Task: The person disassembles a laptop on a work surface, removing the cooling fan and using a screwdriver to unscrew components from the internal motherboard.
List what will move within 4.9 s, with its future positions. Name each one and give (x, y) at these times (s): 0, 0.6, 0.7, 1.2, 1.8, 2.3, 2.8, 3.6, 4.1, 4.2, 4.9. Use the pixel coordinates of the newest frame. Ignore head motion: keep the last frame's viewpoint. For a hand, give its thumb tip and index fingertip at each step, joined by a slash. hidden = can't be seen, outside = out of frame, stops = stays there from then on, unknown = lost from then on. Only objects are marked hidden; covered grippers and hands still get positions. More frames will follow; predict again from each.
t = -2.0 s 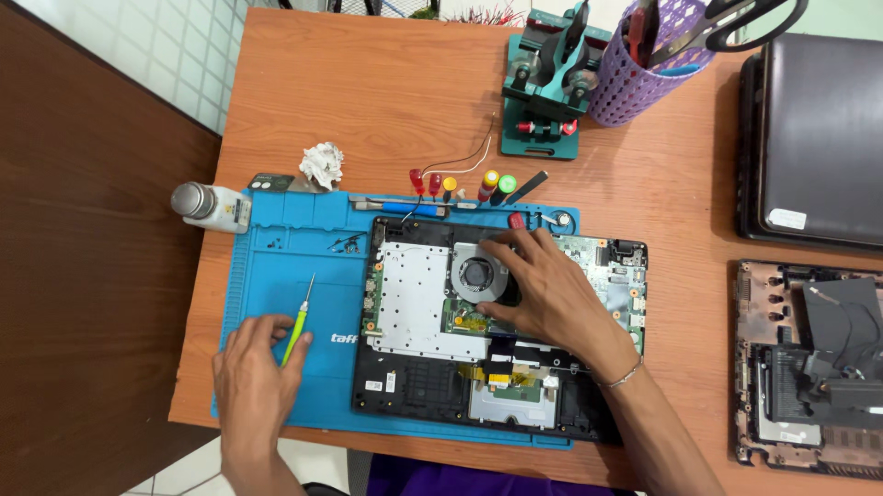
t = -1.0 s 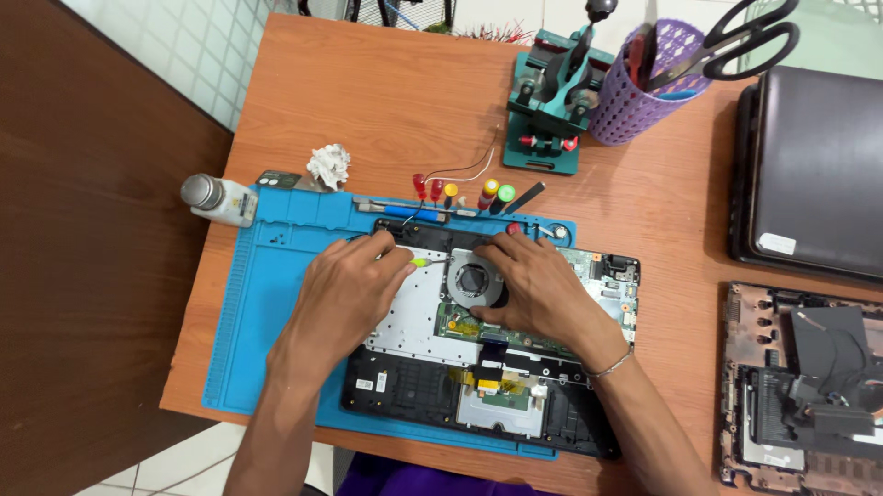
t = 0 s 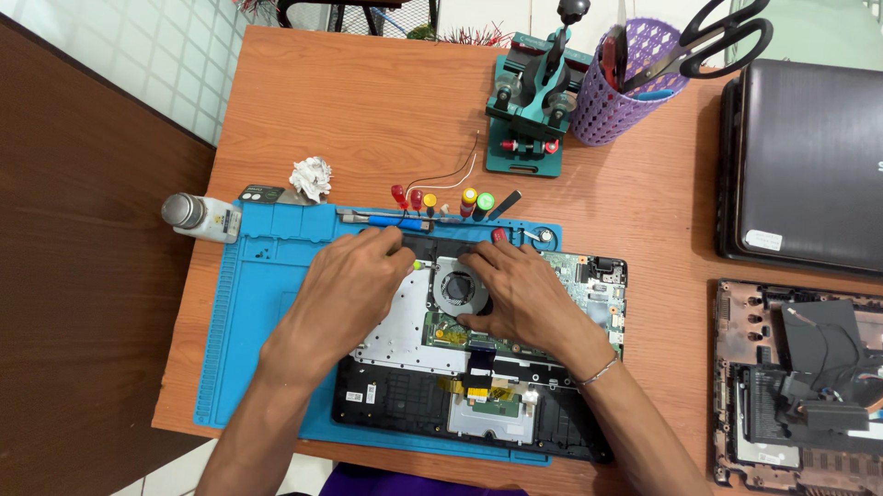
lime green screwdriver: (417, 265) hidden hidden hidden hidden hidden hidden hidden hidden hidden (360, 284)
left hand: (399, 268)/(398, 273) (441, 264)/(441, 258) (441, 264)/(441, 254) (437, 263)/(446, 240) (426, 260)/(435, 237) (425, 270)/(437, 251) (426, 259)/(423, 253) (423, 268)/(430, 254) (420, 267)/(422, 258) (417, 257)/(413, 251) (370, 287)/(359, 281)
right hand: (463, 325)/(466, 261) (463, 328)/(473, 265) (462, 327)/(472, 264) (463, 328)/(470, 263) (463, 327)/(469, 264) (463, 326)/(470, 265) (463, 328)/(464, 261) (463, 328)/(465, 262) (462, 327)/(465, 263) (462, 328)/(465, 262) (456, 285)/(451, 258)

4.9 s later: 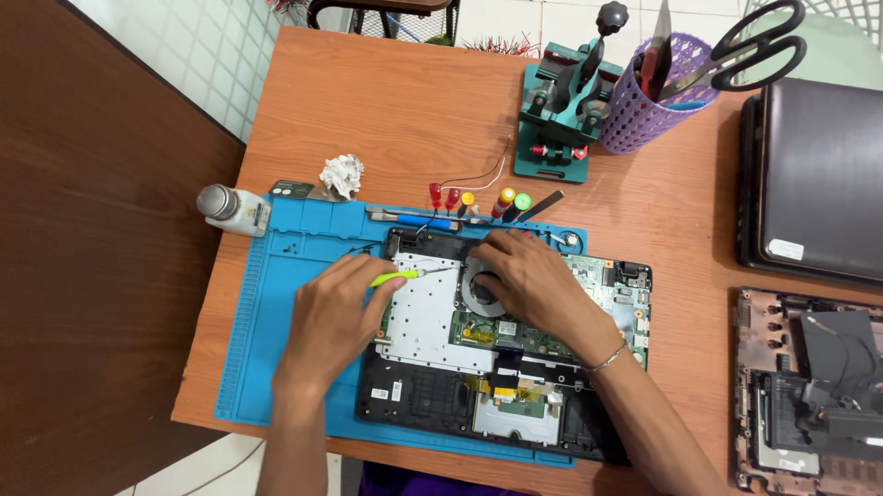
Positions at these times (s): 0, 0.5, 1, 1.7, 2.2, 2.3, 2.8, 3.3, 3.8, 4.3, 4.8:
lime green screwdriver: (399, 276) (405, 275) (378, 283) (263, 334) (250, 350) (261, 347) (318, 325) (322, 317) (317, 326) stops
silver laptop cooling fan: (479, 287) (479, 287) (479, 287) (479, 287) (479, 287) (479, 287) (479, 287) (479, 287) (487, 292) (491, 287) (496, 281)
left hand: (402, 281)/(391, 274) (406, 280)/(397, 276) (378, 286)/(376, 281) (258, 336)/(258, 337) (242, 355)/(243, 356) (255, 351)/(256, 350) (313, 333)/(304, 331) (336, 326)/(324, 309) (429, 313)/(429, 292) (453, 297)/(461, 274) (466, 288)/(467, 262)
right hand: (481, 283)/(477, 257) (475, 280)/(474, 257) (443, 285)/(440, 266) (325, 278)/(324, 268) (296, 268)/(281, 250) (306, 272)/(287, 247) (426, 302)/(420, 264) (492, 315)/(497, 260) (512, 278)/(502, 250) (520, 273)/(514, 245) (525, 265)/(519, 241)

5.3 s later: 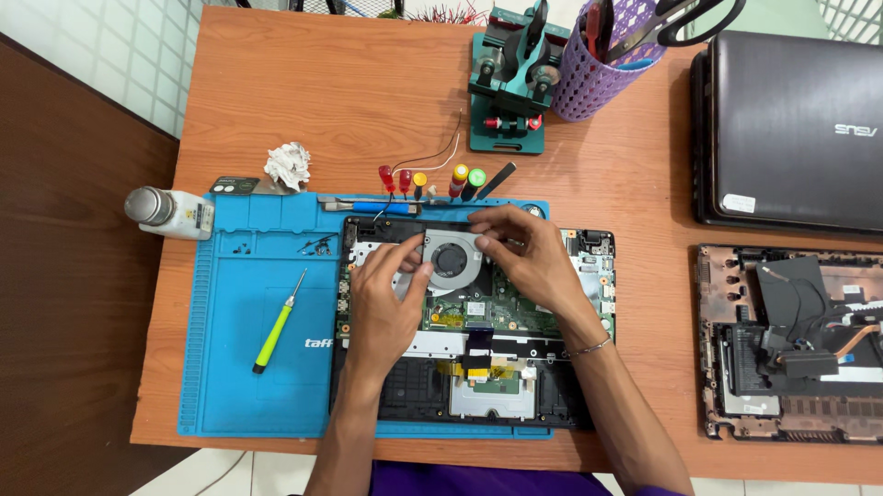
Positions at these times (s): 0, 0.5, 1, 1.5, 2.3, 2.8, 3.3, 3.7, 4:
silver laptop cooling fan: (450, 260) (431, 257) (429, 258) (430, 258) stops
left hand: (431, 268)/(422, 240) (409, 258)/(404, 239) (409, 260)/(404, 247) stops
right hand: (478, 241)/(472, 221) (468, 256)/(462, 224) (457, 306)/(462, 234) (448, 319)/(456, 232) (447, 315)/(451, 244) (449, 318)/(449, 250) (453, 317)/(454, 252) (457, 324)/(460, 256) (457, 319)/(465, 249)

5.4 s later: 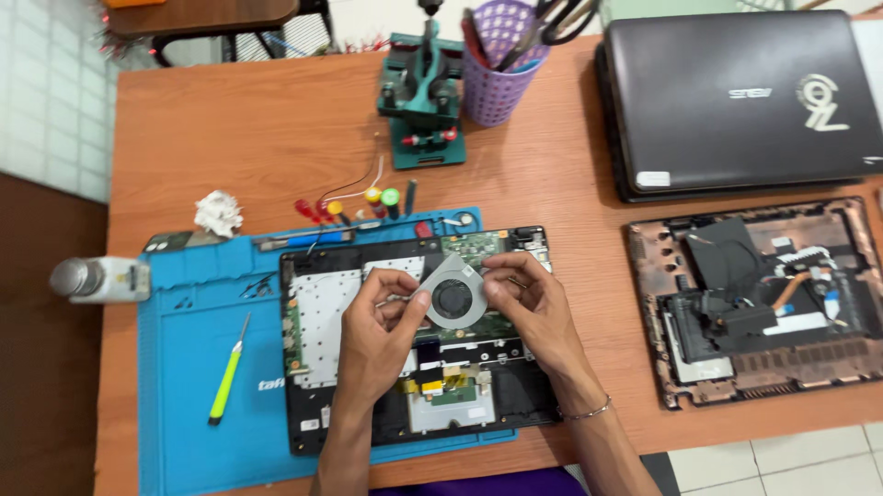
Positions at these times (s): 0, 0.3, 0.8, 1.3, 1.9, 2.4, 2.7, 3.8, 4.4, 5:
silver laptop cooling fan: (453, 296) (517, 307) (607, 303) (727, 329) (769, 303) (765, 288) (756, 282) stops
left hand: (426, 295)/(417, 286) (505, 325)/(501, 280) (595, 313)/(588, 308) (728, 331)/(717, 317) (783, 345)/(755, 300) (743, 333)/(734, 300) (664, 318)/(661, 294) (429, 339)/(435, 326) (363, 347)/(359, 331) (362, 351)/(355, 331)
right hand: (486, 287)/(484, 262) (541, 290)/(550, 252) (641, 319)/(645, 283) (795, 334)/(792, 317) outside/(832, 275) outside/(837, 267) (828, 296)/(784, 266) (531, 304)/(535, 250) (531, 304)/(535, 252) (573, 276)/(562, 250)

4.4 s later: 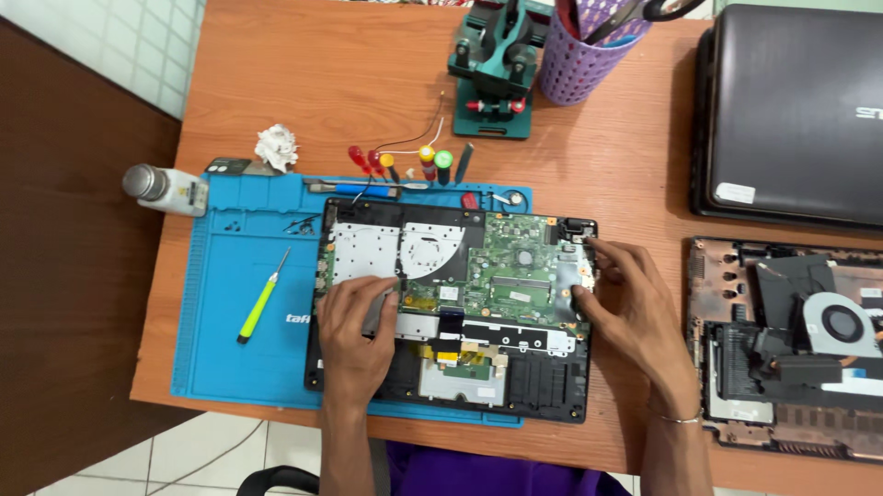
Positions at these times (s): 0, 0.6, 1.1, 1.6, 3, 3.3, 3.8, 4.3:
lime green screwdriver: (262, 300) (262, 300) (262, 300) (262, 300) (341, 304) (516, 326) (554, 313) (557, 308)
left hand: (396, 299)/(395, 283) (395, 303)/(391, 283) (396, 299)/(390, 279) (404, 304)/(390, 281) (344, 308)/(343, 285) (503, 337)/(504, 326) (529, 325)/(538, 323) (537, 326)/(546, 322)
right hand: (574, 292)/(591, 240) (626, 273)/(620, 243) (632, 277)/(629, 244) (626, 275)/(626, 245) (576, 330)/(572, 305) (576, 336)/(573, 318) (578, 336)/(575, 316) (582, 333)/(579, 306)

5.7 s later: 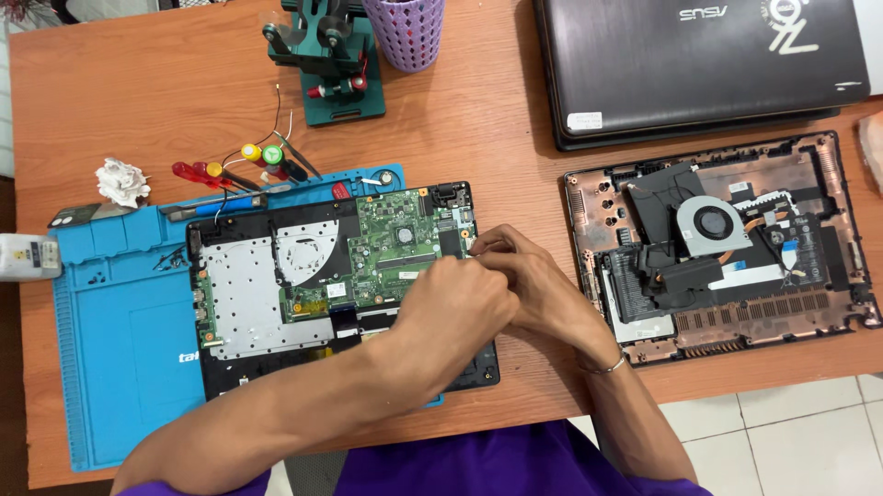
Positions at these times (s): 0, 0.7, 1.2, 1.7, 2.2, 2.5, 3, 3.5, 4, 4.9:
left hand: (466, 315)/(470, 316) (475, 308)/(477, 291) (471, 325)/(477, 320) (461, 344)/(472, 335) (465, 317)/(472, 310) (454, 334)/(469, 321) (475, 312)/(479, 310) (464, 327)/(474, 321) (471, 331)/(475, 327) (455, 328)/(464, 323)

